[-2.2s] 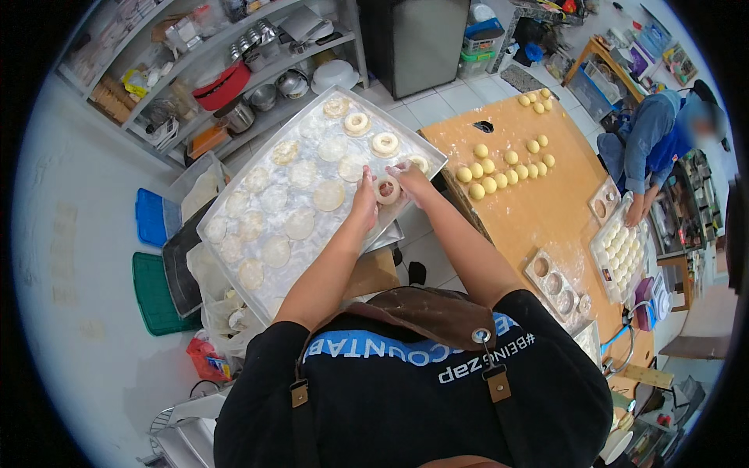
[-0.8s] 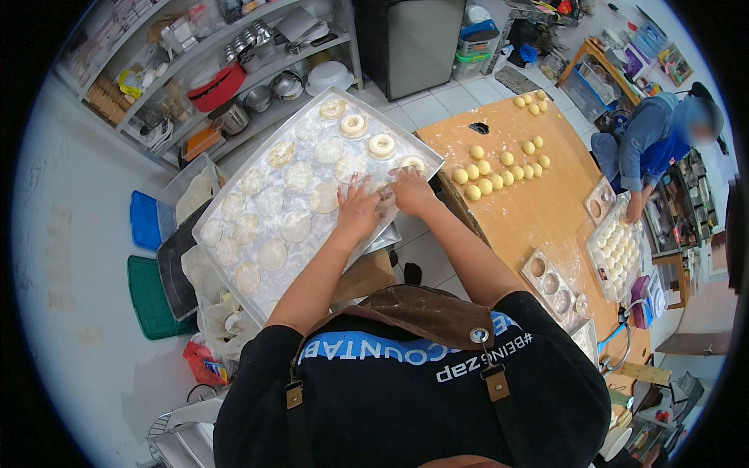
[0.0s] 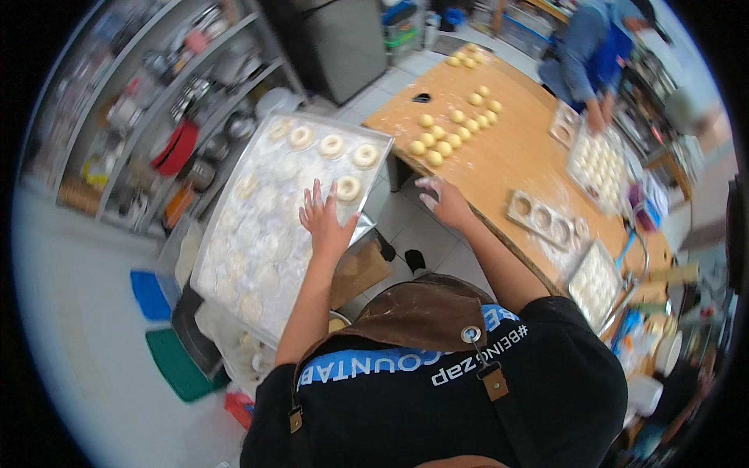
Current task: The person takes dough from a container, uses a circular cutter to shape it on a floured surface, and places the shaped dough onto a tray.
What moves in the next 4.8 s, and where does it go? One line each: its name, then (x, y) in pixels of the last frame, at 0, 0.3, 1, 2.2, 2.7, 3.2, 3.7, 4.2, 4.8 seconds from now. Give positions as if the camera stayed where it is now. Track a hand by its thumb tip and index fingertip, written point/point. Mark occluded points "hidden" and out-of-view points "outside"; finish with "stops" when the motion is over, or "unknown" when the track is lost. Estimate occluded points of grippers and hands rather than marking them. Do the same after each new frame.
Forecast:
floured dough piece: hidden hidden (604, 288) (562, 236) (543, 225) stops
round clear dough cutter: (580, 228) (580, 228) (580, 228) (580, 228) (575, 216) (566, 214) (553, 217) stops
left hand: (356, 216)/(334, 184) (424, 236)/(423, 205) (523, 231)/(532, 202) (524, 232)/(542, 212) (518, 229)/(534, 210) (521, 226)/(539, 208) (521, 227)/(536, 209) stops
right hand: (425, 198)/(420, 182) (503, 243)/(503, 234) (606, 294)/(606, 290) (555, 241)/(560, 230) (572, 232)/(574, 219) (561, 230)/(564, 214) (549, 233)/(548, 221) stops

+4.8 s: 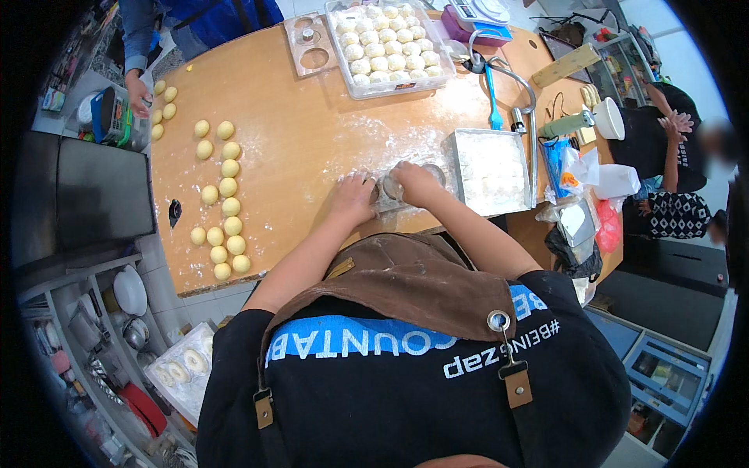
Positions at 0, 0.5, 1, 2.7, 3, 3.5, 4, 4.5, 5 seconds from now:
round clear dough cutter: (394, 185) (392, 184) (392, 188) (407, 167) (394, 185) (392, 183) (389, 186) (420, 137) (428, 138)
right hand: (404, 188)/(399, 180) (408, 188)/(398, 172) (404, 191)/(394, 182) (407, 178)/(404, 165) (405, 187)/(396, 176) (406, 184)/(398, 176) (400, 189)/(390, 181) (425, 147)/(418, 132) (413, 186)/(405, 176)

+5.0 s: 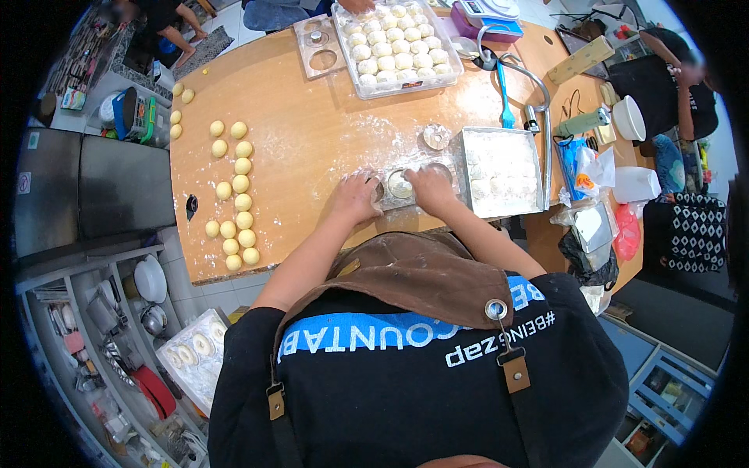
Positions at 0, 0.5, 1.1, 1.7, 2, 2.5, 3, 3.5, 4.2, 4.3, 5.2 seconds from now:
floured dough piece: (400, 184) (400, 184) (400, 184) (398, 187) (418, 184) (504, 169) (524, 167) (533, 171) (527, 174) (530, 170) (520, 168)
clear three-hole dough mold: (400, 186) (400, 186) (404, 181) (344, 180) (347, 182) (355, 183) stops
left hand: (379, 215)/(376, 178) (379, 215)/(378, 177) (380, 211)/(370, 177) (340, 218)/(316, 189) (392, 196)/(369, 156) (484, 173)/(479, 151) (494, 167)/(488, 150) (505, 152)/(505, 152) (496, 146)/(496, 145) (497, 145)/(497, 143) (483, 138)/(490, 152)
right hand: (421, 185)/(413, 175) (415, 191)/(408, 179) (459, 150)/(458, 143) (408, 180)/(403, 172) (415, 182)/(419, 170) (486, 171)/(499, 158) (503, 167)/(514, 158) (503, 172)/(520, 149) (503, 161)/(524, 137) (506, 159)/(528, 136) (504, 168)/(500, 145)

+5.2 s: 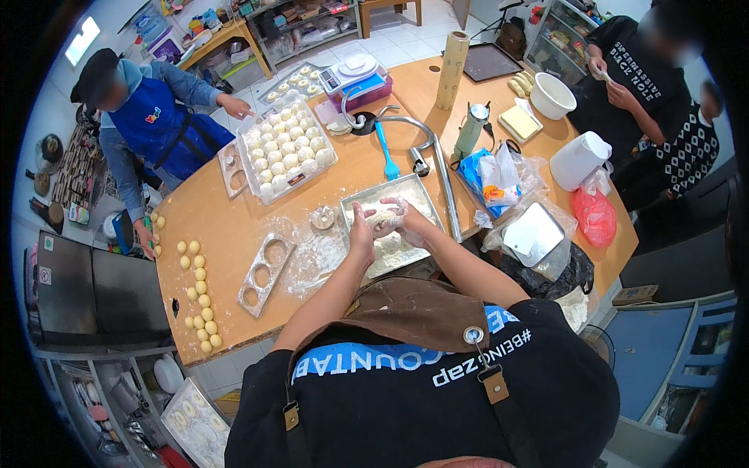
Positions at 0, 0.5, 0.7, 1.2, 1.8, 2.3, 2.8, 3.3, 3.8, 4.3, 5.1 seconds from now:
floured dough piece: (383, 218) (381, 210) (378, 213) (389, 212) (389, 204) (392, 200) (392, 204) (393, 198) (391, 199) (395, 200) (391, 210)
left hand: (353, 203)/(378, 211) (351, 200)/(369, 204) (350, 198)/(375, 201) (363, 185)/(385, 195) (357, 183)/(385, 188) (375, 179)/(392, 193) (369, 178)/(390, 187) (367, 178)/(389, 186) (370, 176)/(392, 189) (367, 174)/(391, 186) (363, 175)/(389, 188)
right hand: (382, 222)/(382, 201) (379, 194)/(382, 194) (378, 195)/(379, 198) (398, 183)/(392, 187) (401, 177)/(391, 186) (394, 179)/(387, 189) (397, 177)/(387, 184) (405, 170)/(397, 175) (397, 170)/(392, 179) (395, 175)/(387, 183) (396, 168)/(387, 179)

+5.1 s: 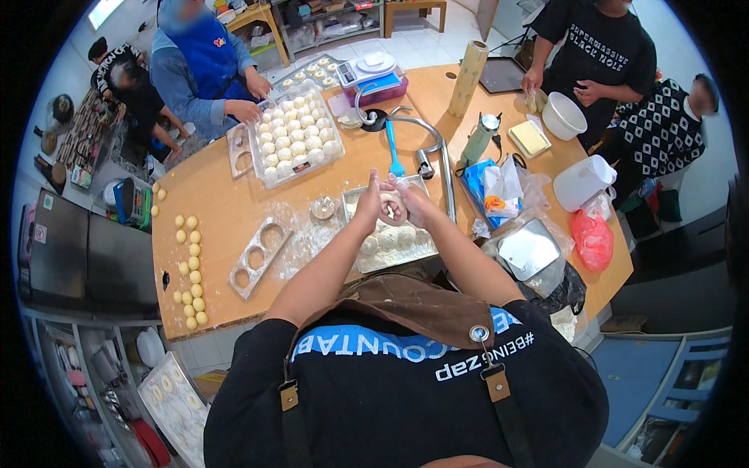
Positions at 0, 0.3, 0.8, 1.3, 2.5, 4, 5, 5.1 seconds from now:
floured dough piece: (392, 208) (394, 211) (327, 214) (229, 350) (188, 401) (181, 410) stops
floured dough ball: hidden hidden hidden hidden hidden hidden (389, 233) (408, 216)
left hand: (369, 169)/(394, 187) (374, 168)/(395, 189) (278, 204)/(315, 198) (196, 340)/(215, 334) (175, 416)/(185, 405) (205, 431)/(183, 437) (249, 342)/(207, 329) (261, 323)/(219, 306)
right hand: (403, 167)/(392, 177) (402, 169)/(392, 179) (332, 182)/(325, 187) (200, 327)/(204, 330) (175, 397)/(179, 389) (187, 380)/(169, 376) (391, 235)/(392, 220) (414, 221)/(413, 207)

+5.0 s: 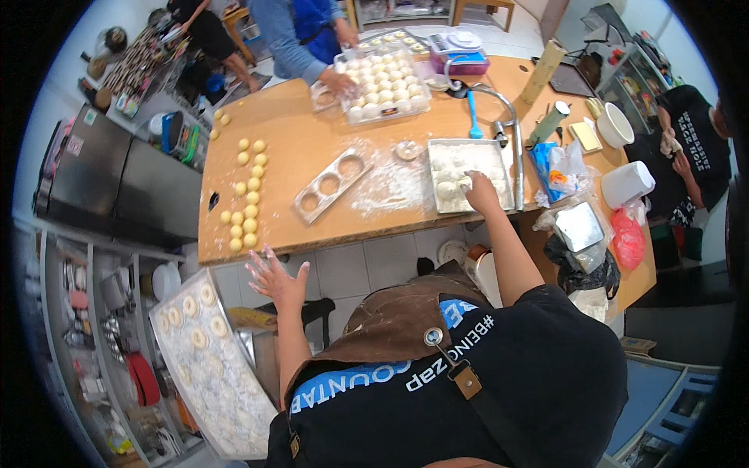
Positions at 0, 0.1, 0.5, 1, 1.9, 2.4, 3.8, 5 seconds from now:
floured dough ball: (465, 184) (482, 174) (474, 167) (482, 171) (484, 168) (477, 162) (378, 191) hidden
clear three-hole dough mold: (330, 184) (330, 184) (330, 184) (330, 184) (330, 184) (333, 185) (379, 191) (379, 192)
round clear dough cutter: (407, 151) (407, 151) (407, 151) (407, 151) (407, 151) (407, 151) (404, 166) (376, 189)
left hand: (306, 267)/(263, 246) (324, 248)/(284, 223) (356, 208)/(322, 179) (357, 202)/(327, 172) unknown
right hand: (464, 187)/(466, 174) (484, 180)/(484, 168) (479, 170)/(475, 164) (490, 174)/(480, 164) (495, 180)/(488, 167) (470, 171)/(473, 162) (401, 179)/(410, 153) (384, 192)/(377, 187)

